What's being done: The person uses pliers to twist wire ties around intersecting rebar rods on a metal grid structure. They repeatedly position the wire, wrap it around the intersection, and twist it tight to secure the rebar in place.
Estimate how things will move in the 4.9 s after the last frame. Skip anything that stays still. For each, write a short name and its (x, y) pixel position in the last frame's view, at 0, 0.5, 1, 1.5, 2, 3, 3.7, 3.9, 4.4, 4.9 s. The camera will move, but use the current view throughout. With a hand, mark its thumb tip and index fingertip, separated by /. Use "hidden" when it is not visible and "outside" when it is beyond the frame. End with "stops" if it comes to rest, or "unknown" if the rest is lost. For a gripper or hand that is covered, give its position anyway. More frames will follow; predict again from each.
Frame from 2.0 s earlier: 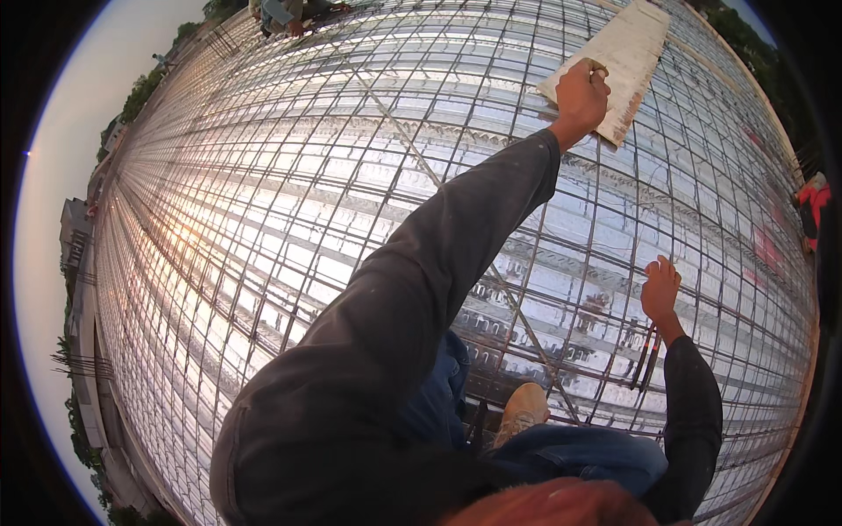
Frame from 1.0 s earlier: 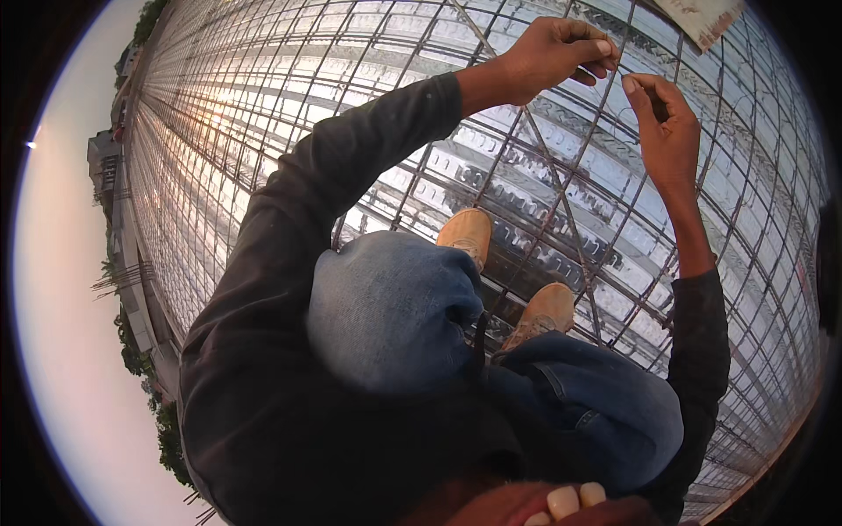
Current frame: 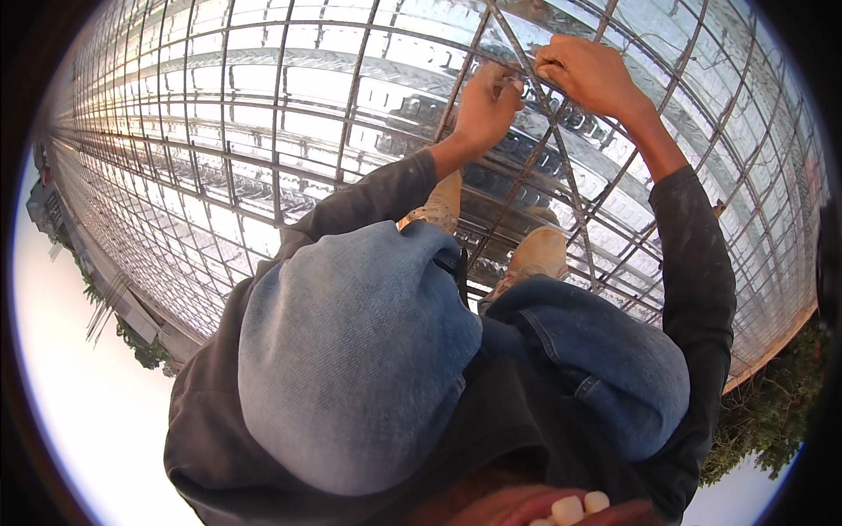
thin tie wire: (526, 72) (543, 78) (540, 90) (537, 88) (539, 85) (536, 83) (537, 78) (533, 73) (541, 73) (554, 77)
left hand: (518, 85)/(518, 77) (526, 85)/(526, 90) (515, 70)/(523, 77) (525, 88)/(519, 82) (524, 87)/(522, 82) (533, 79)/(533, 68) (533, 94)/(535, 82) (530, 93)/(530, 79) (535, 66)/(534, 66) (538, 64)/(527, 49)
right hand: (545, 65)/(548, 67) (562, 55)/(570, 53) (547, 108)/(543, 99) (547, 121)/(538, 100) (554, 106)/(546, 92) (529, 120)/(523, 102) (542, 72)/(542, 59) (539, 65)/(537, 53) (552, 89)/(548, 89) (635, 73)/(635, 54)

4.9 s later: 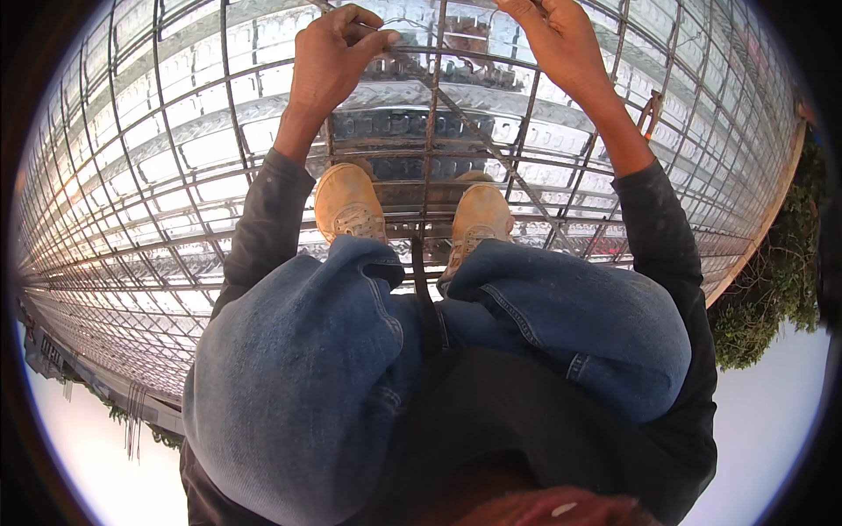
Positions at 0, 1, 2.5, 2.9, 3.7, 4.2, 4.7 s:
long-handled pliers with orange bands: (650, 118) (673, 151) (456, 55) (424, 36) (419, 40) (414, 52) (421, 63)
thin tie wire: (408, 42) (434, 76) (394, 39) (406, 33) (405, 38) (397, 44) (391, 46)
left hand: (395, 36)/(381, 26) (458, 299)/(453, 284) (397, 29)/(408, 11) (413, 21)/(416, 13) (415, 14)/(417, 10) (407, 18)/(413, 10) (390, 31)/outside
right hand: outside (646, 155)/(651, 153) (550, 66)/(552, 59) (528, 45)/(527, 38) (521, 47)/(509, 24) (502, 44)/(486, 19) (506, 110)/(528, 62)

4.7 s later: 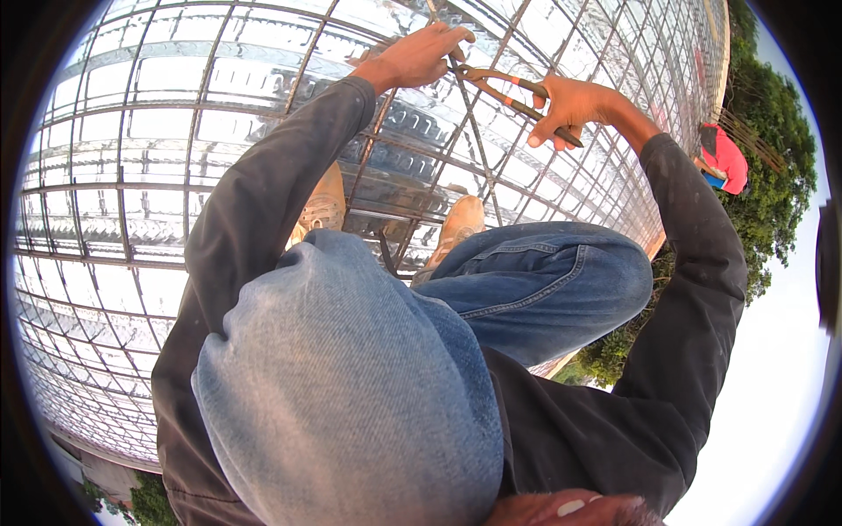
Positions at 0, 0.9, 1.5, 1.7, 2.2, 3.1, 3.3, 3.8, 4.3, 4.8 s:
long-handled pliers with orange bands: (512, 92) (517, 79) (515, 91) (512, 89) (513, 69) (518, 83) (516, 79) (516, 87) (518, 82) (521, 73)
right hand: (536, 137)/(546, 113) (541, 95)/(542, 83) (527, 115)/(533, 122) (538, 135)/(544, 114) (559, 75)/(535, 37) (546, 86)/(552, 84) (543, 87)/(554, 89) (550, 131)/(553, 112) (564, 106)/(552, 67) (556, 82)/(553, 69)

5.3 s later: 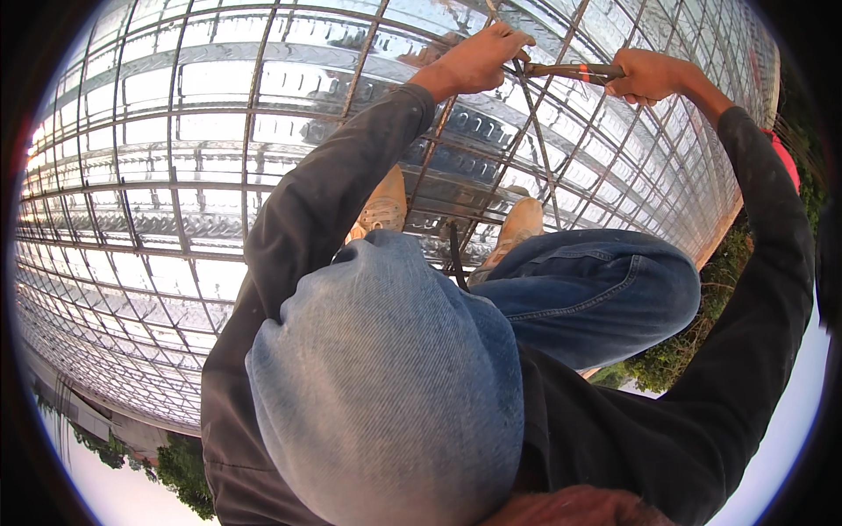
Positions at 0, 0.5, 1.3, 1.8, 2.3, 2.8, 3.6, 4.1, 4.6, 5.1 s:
long-handled pliers with orange bands: (583, 72) (564, 55) (581, 70) (582, 80) (579, 103) (579, 106) (584, 86) (592, 83) (596, 78) (593, 96)
left hand: (499, 62)/(533, 41) (556, 92)/(555, 26) (596, 92)/(580, 77) (597, 98)/(583, 84) (583, 119)/(589, 101) (579, 115)/(577, 100) (531, 113)/(524, 46) (521, 115)/(519, 54) (521, 116)/(519, 53) (524, 114)/(516, 45)
right hand: (612, 90)/(630, 96) (620, 67)/(621, 60) (656, 60)/(646, 67) (645, 49)/(647, 51) (692, 160)/(691, 162) (639, 155)/(661, 126) (611, 120)/(628, 125) (634, 101)/(623, 71) (627, 80)/(625, 70) (613, 124)/(613, 130)

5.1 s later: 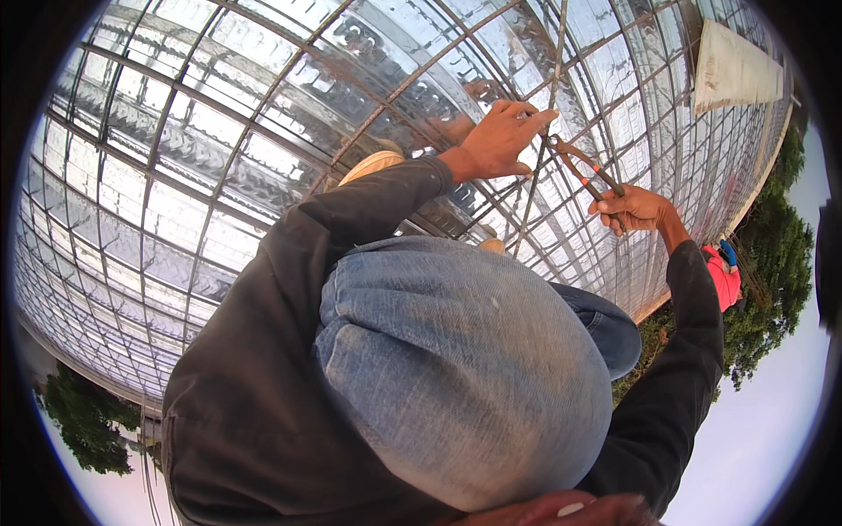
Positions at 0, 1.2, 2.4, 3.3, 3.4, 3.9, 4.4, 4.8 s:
long-handled pliers with orange bands: (591, 176) (589, 165) (602, 171) (611, 112) (607, 128) (550, 101) (623, 160) (529, 212)
left hand: (529, 169)/(557, 112) (523, 162)/(552, 116) (592, 188)/(638, 158) (606, 135)/(604, 121) (598, 146)/(602, 135) (607, 129)/(599, 119) (613, 162)/(611, 149) (532, 212)/(543, 212)
right hand: (598, 204)/(594, 209) (602, 206)/(611, 187) (612, 199)/(630, 174) (697, 228)/(736, 217) (670, 223)/(713, 211) (637, 206)/(671, 189) (654, 224)/(682, 214) (615, 232)/(623, 217)

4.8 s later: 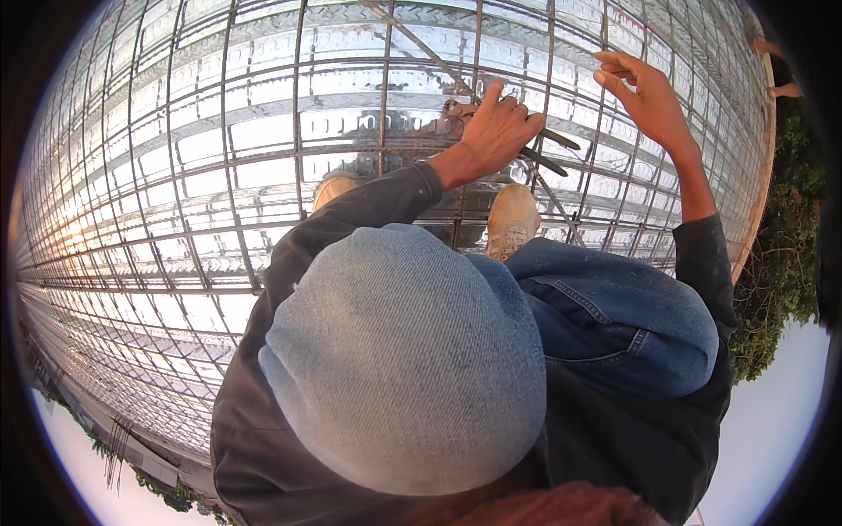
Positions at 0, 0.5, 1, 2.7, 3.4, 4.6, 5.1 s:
long-handled pliers with orange bands: (516, 135) (514, 157) (435, 93) (438, 108) (311, 131) (402, 135) (349, 138)
thin tie wire: (596, 70) (538, 125) (490, 71) (498, 80) (550, 62) (576, 48) (460, 122)
left hand: (520, 133)/(527, 125) (540, 177)/(528, 136) (429, 61)/(417, 43) (440, 91)/(452, 78) (343, 128)/(313, 120) (568, 97)/(557, 89) (382, 158)/(379, 159)
right hand: (597, 76)/(597, 56) (550, 121)/(535, 123) (528, 140)/(524, 136) (534, 95)/(514, 83) (584, 70)/(580, 52) (590, 55)/(592, 39) (483, 117)/(479, 125)

